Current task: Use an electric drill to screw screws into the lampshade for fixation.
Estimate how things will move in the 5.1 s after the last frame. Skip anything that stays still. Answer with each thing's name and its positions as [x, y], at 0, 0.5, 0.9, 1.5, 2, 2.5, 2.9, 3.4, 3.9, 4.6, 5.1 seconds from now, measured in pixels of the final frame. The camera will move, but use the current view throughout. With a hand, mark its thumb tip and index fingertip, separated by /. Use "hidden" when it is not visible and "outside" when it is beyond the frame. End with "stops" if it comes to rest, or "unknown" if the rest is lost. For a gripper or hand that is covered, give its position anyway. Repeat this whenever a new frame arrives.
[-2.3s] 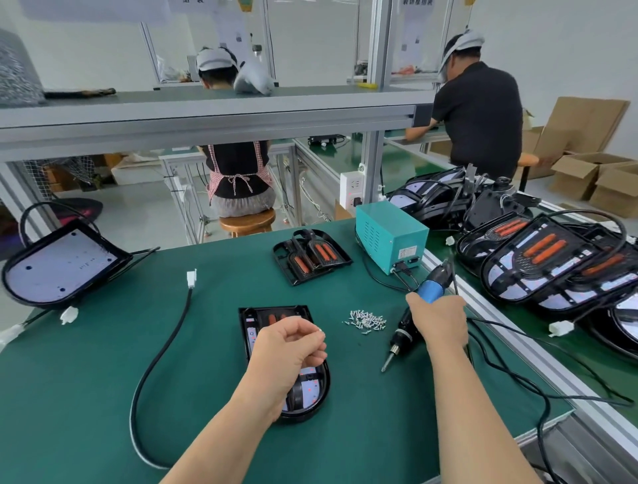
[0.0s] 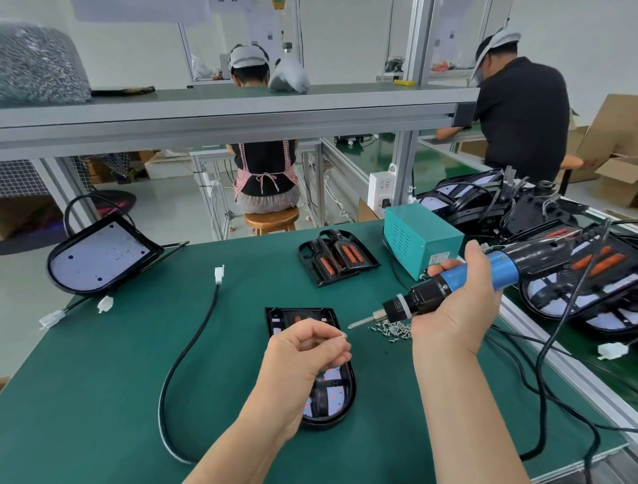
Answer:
blue and black electric screwdriver: hidden hidden hidden [443, 272] [398, 236] [379, 240] [362, 235] [352, 239] [377, 238] [463, 302] [464, 307]
black lamp with orange strips and cable: [321, 379] [321, 379] [321, 379] [321, 379] [314, 364] [314, 364] [314, 364] [311, 363] [311, 366] [331, 378] [331, 378]
small silver screw: [344, 334] [347, 334] [347, 335] [337, 322] [333, 311] [327, 320] [326, 319] [325, 320] [325, 321] hidden hidden
left hand: [344, 342]/[344, 338] [345, 341]/[347, 338] [346, 342]/[346, 339] [316, 335]/[298, 291] [314, 333]/[287, 300] [313, 335]/[289, 309] [314, 335]/[289, 309] [315, 333]/[291, 307] [312, 336]/[290, 308] [394, 329]/[375, 351] [394, 314]/[386, 328]

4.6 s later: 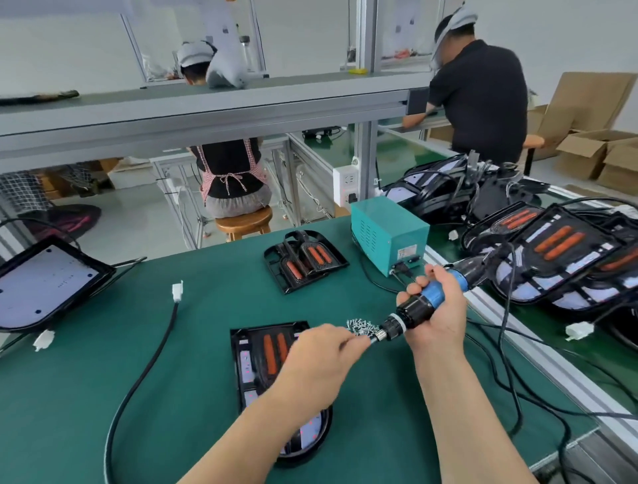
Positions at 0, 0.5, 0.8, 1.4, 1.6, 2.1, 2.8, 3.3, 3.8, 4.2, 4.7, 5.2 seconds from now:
blue and black electric screwdriver: [431, 297] [433, 302] [445, 304] [444, 298] [431, 299] [423, 300] [409, 296] [412, 302] [407, 309] [384, 292] [364, 292] [344, 296]
black lamp with orange strips and cable: [274, 379] [274, 379] [274, 379] [274, 379] [274, 379] [274, 379] [274, 379] [274, 379] [274, 379] [287, 387] stops
small silver screw: hidden hidden hidden [352, 336] [345, 354] [328, 366] [312, 378] [306, 385] [300, 387] [314, 397] [312, 399] hidden
left hand: [360, 336]/[342, 362] [361, 318]/[354, 334] [336, 325]/[340, 323] [346, 345]/[351, 332] [345, 358]/[346, 330] [328, 374]/[327, 343] [312, 385]/[308, 355] [297, 389]/[306, 367] [297, 393]/[297, 355] [282, 362]/[239, 366] [288, 366]/[253, 371] [288, 365]/[260, 368]
right hand: [426, 266]/[426, 271] [426, 272]/[429, 279] [440, 274]/[444, 282] [437, 268]/[441, 276] [426, 263]/[429, 270] [417, 260]/[420, 270] [396, 258]/[404, 260] [396, 270]/[406, 270] [395, 275]/[406, 274] [360, 275]/[372, 275] [334, 282]/[346, 276] [308, 294]/[322, 289]

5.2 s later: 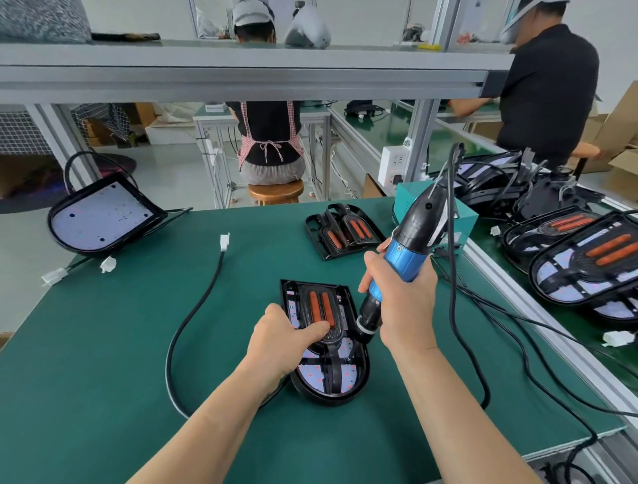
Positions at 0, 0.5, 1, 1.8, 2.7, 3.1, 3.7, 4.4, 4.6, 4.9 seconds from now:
blue and black electric screwdriver: [402, 261] [394, 266] [474, 266] [481, 300] [471, 277] [467, 268] [454, 268] [426, 285] stops
small silver screw: hidden hidden hidden hidden [366, 322] [352, 324] [336, 328] [331, 321] [326, 323] [322, 320]
left hand: [331, 320]/[301, 321] [332, 322]/[304, 321] [330, 318]/[292, 324] [385, 300]/[385, 297] [361, 326]/[366, 320] [350, 337]/[355, 327] [337, 340]/[340, 333] [311, 331]/[324, 323] [316, 325]/[319, 309] [316, 335]/[296, 291]
right hand: [367, 256]/[380, 253] [360, 262]/[367, 243] [463, 234]/[469, 236] [482, 270]/[475, 272] [471, 241]/[471, 250] [464, 230]/[466, 241] [448, 227]/[452, 237] [418, 249]/[421, 261] [415, 254]/[419, 266] [420, 250]/[424, 259]

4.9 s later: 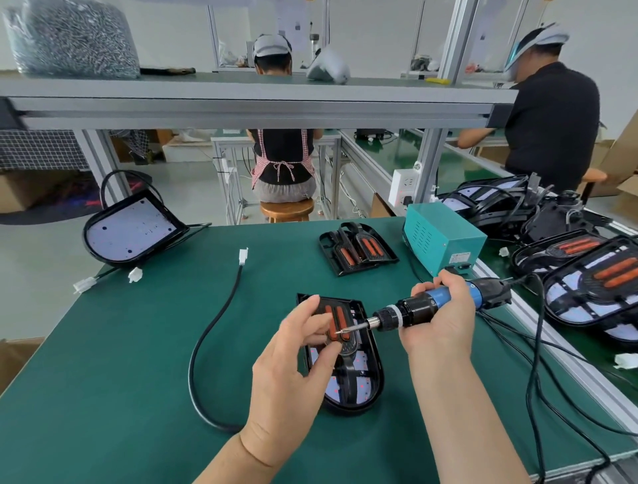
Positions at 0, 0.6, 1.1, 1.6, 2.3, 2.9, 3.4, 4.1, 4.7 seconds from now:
blue and black electric screwdriver: [437, 300] [401, 270] [376, 266] [360, 267] [369, 272] [370, 272] [374, 269] [415, 269] [448, 286]
black lamp with orange strips and cable: [345, 353] [339, 354] [339, 355] [338, 356] [340, 353] [339, 355] [339, 355] [351, 367] [351, 367]
small silver screw: [338, 332] [327, 363] [319, 366] [316, 368] [319, 367] [323, 366] [323, 366] hidden hidden
left hand: [335, 346]/[318, 302] [334, 320]/[310, 321] [332, 320]/[316, 313] [328, 321]/[314, 316] [331, 320]/[316, 316] [337, 321]/[318, 314] [333, 318]/[320, 313] [312, 313]/[293, 295] [352, 341]/[361, 366]
right hand: [432, 267]/[436, 277] [374, 254]/[385, 257] [343, 257]/[356, 256] [326, 266]/[338, 262] [335, 270]/[336, 254] [335, 270]/[338, 254] [341, 259]/[354, 255] [379, 260]/[391, 253] [438, 252]/[445, 260]

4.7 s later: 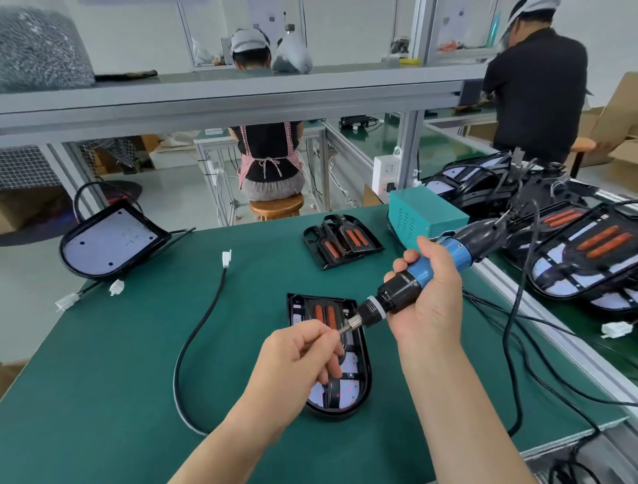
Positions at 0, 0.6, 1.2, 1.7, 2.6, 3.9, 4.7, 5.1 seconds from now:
blue and black electric screwdriver: [424, 271] [478, 301] [491, 302] [488, 296] [462, 284] [432, 259] [355, 217] [337, 214]
small silver screw: hidden hidden hidden [382, 339] [365, 339] [336, 318] [310, 307] [307, 308]
left hand: [331, 335]/[339, 359] [372, 309]/[372, 313] [394, 307]/[395, 312] [391, 338]/[395, 322] [364, 344]/[370, 324] [310, 324]/[290, 294] [331, 326]/[316, 316] [329, 326]/[316, 316]
right hand: [412, 238]/[419, 246] [482, 268]/[471, 278] [499, 274]/[482, 280] [494, 263]/[487, 273] [459, 248]/[458, 260] [429, 229]/[433, 233] [340, 204]/[348, 209] [319, 204]/[328, 206]

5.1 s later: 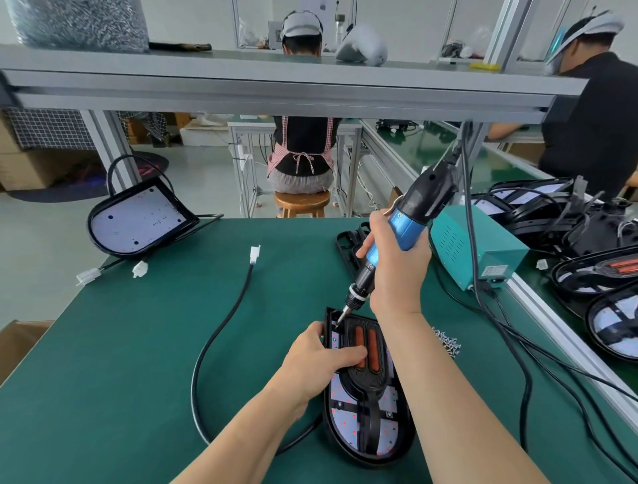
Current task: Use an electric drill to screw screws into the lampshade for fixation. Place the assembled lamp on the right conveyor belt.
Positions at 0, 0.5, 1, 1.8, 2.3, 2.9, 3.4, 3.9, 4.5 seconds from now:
blue and black electric screwdriver: [399, 233] [391, 236] [393, 240] [527, 320] [519, 345] [501, 346] [528, 354] stops
black lamp with orange strips and cable: [367, 386] [367, 388] [366, 384] [362, 378] [360, 378] [359, 378] [347, 358] [395, 299] [493, 299]
small silver screw: hidden hidden hidden [385, 336] [385, 336] [385, 336] [383, 317] [424, 243] [560, 255]
small silver screw: [337, 324] [337, 324] [336, 323] [333, 325] [333, 325] [333, 323] hidden hidden [490, 225]
left hand: [365, 353]/[348, 336] [363, 354]/[346, 338] [365, 352]/[348, 337] [363, 350]/[343, 337] [255, 309]/[238, 295] [355, 322]/[310, 342] [342, 314]/[343, 336] [374, 265]/[393, 279] [433, 263]/[460, 298]
right hand: [375, 216]/[384, 219] [357, 228]/[372, 230] [358, 229]/[371, 229] [526, 278]/[528, 291] [504, 321]/[522, 346] [498, 333]/[518, 333] [453, 341]/[460, 320] [438, 322]/[404, 293] [531, 335]/[516, 296]

